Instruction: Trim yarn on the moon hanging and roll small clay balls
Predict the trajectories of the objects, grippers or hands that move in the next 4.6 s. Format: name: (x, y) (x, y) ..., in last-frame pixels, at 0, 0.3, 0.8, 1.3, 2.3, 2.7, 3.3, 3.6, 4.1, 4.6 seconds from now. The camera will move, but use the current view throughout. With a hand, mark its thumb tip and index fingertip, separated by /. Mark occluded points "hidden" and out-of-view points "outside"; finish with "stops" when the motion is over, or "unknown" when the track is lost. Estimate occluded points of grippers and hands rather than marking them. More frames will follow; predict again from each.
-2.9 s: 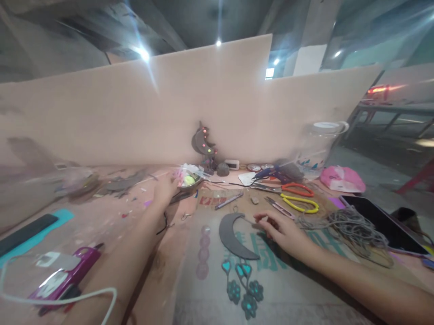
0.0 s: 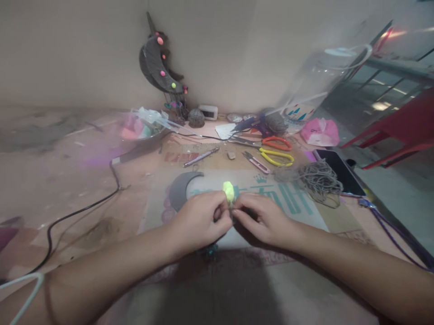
small bag of neon yellow clay: (229, 191) (227, 193) (232, 208) (230, 208) (226, 205) (226, 203) (224, 211) stops
left hand: (222, 216)/(219, 219) (234, 224)/(222, 226) (238, 232)/(225, 240) (234, 233)/(225, 245) (228, 217)/(233, 196) (232, 217)/(236, 199) (237, 218)/(237, 211) (232, 209)/(229, 212) (238, 223)/(230, 223) (234, 216)/(228, 219)
right hand: (234, 213)/(237, 220) (233, 214)/(237, 222) (235, 229)/(244, 234) (231, 232)/(248, 240) (244, 203)/(246, 206) (239, 206)/(230, 202) (237, 211)/(233, 209) (238, 213)/(233, 206) (246, 222)/(232, 218) (238, 210)/(233, 210)

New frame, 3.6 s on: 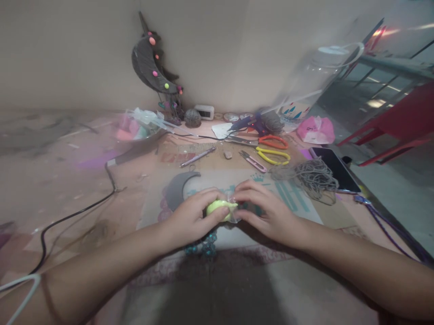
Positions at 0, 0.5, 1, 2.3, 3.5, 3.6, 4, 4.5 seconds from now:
small bag of neon yellow clay: (220, 209) (219, 213) (220, 212) (205, 190) (219, 201) stops
small neon yellow clay piece: hidden hidden hidden (246, 189) (236, 188) stops
left hand: (228, 208)/(226, 212) (235, 222)/(228, 222) (230, 215)/(225, 218) (216, 188)/(210, 195) (229, 214)/(225, 194) (230, 217)/(227, 191) (227, 206)/(226, 202) (227, 207)/(221, 195)
right hand: (235, 212)/(229, 205) (242, 221)/(228, 217) (235, 210)/(230, 209) (240, 183)/(238, 186) (243, 199)/(234, 199) (242, 202)/(230, 204) (244, 194)/(239, 196) (235, 206)/(237, 203)

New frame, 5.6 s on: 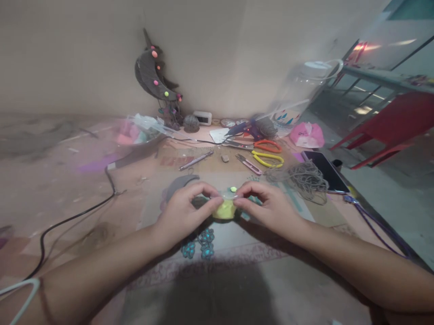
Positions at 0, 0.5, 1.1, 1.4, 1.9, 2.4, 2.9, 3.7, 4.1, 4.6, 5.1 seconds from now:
small bag of neon yellow clay: (224, 209) (229, 215) (231, 216) (236, 222) (130, 117) (146, 137) (222, 214) (166, 148) (145, 134) stops
small bag of coral pink clay: hidden hidden hidden hidden hidden hidden hidden hidden hidden (122, 137) (209, 165)
left hand: (219, 199)/(216, 200) (221, 205)/(221, 207) (223, 206)/(221, 211) (227, 209)/(220, 216) (107, 100)/(114, 111) (144, 126)/(141, 122) (225, 195)/(221, 197) (146, 129)/(148, 134) (125, 115)/(118, 105) (113, 130)/(104, 123) (191, 153)/(186, 163)
right hand: (235, 199)/(236, 203) (236, 203)/(237, 207) (235, 204)/(236, 206) (237, 207)/(240, 216) (232, 198)/(227, 198) (229, 203)/(224, 206) (241, 194)/(233, 188) (249, 190)/(245, 193) (237, 198)/(234, 202) (234, 204)/(230, 206) (239, 195)/(237, 212)

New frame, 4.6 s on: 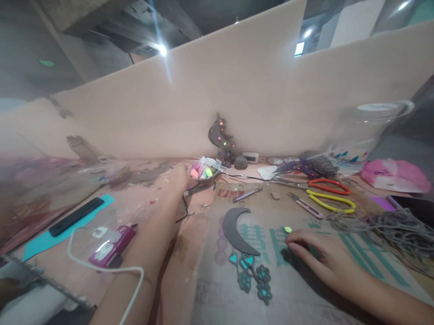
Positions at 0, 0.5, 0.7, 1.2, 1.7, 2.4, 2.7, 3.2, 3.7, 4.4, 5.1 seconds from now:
small bag of coral pink clay: (195, 174) (263, 202) (286, 219) (275, 223) (282, 236) (278, 236) (287, 235) (275, 230) (283, 238) (278, 237) (279, 250)
left hand: (191, 170)/(187, 165) (249, 191)/(245, 198) (284, 234)/(280, 237) (283, 253)/(288, 250) (291, 264)/(280, 258) (279, 267)/(275, 270) (271, 251)/(266, 257) (273, 251)/(263, 258) (283, 250)/(282, 223) (284, 243)/(288, 238) (291, 256)/(290, 259)
right hand: (291, 246)/(286, 248) (295, 234)/(294, 255) (295, 234)/(290, 244) (289, 237)/(290, 250) (286, 253)/(289, 262) (287, 265)/(285, 272) (294, 255)/(303, 269) (299, 255)/(310, 261) (305, 239)/(305, 240) (297, 247)/(285, 237) (290, 256)/(290, 252)

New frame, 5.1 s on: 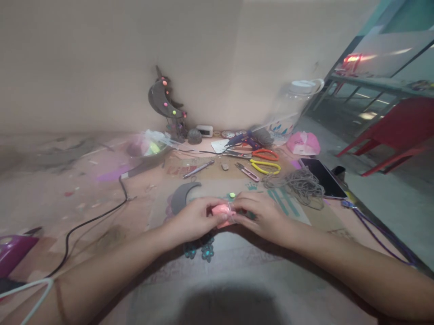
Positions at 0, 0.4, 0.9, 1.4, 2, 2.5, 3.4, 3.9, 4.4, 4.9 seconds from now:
small bag of coral pink clay: (222, 214) (218, 210) (208, 194) (206, 189) (207, 188) (203, 184) stops
left hand: (230, 216)/(231, 219) (221, 210)/(224, 211) (212, 194)/(214, 188) (207, 188)/(209, 183) (212, 189)/(219, 184) (231, 204)/(232, 206) (192, 171)/(188, 185) (194, 171)/(191, 183) stops
right hand: (229, 217)/(230, 214) (251, 194)/(254, 199) (244, 192)/(245, 196) (244, 191)/(242, 192) (234, 199)/(228, 196) (228, 206)/(223, 196) (213, 242)/(195, 205) (213, 253)/(192, 217) (210, 259)/(187, 228) (209, 276)/(183, 243)

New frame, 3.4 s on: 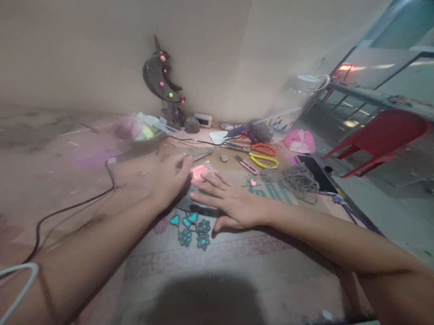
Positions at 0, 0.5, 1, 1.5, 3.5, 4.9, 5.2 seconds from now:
small neon yellow clay piece: hidden hidden hidden hidden (236, 218) (225, 196) (232, 195)
right hand: (212, 233)/(193, 195) (210, 244)/(189, 206) (207, 251)/(184, 218) (206, 268)/(179, 233) (237, 226)/(230, 214) (229, 200)/(226, 192) (232, 197)/(229, 198)

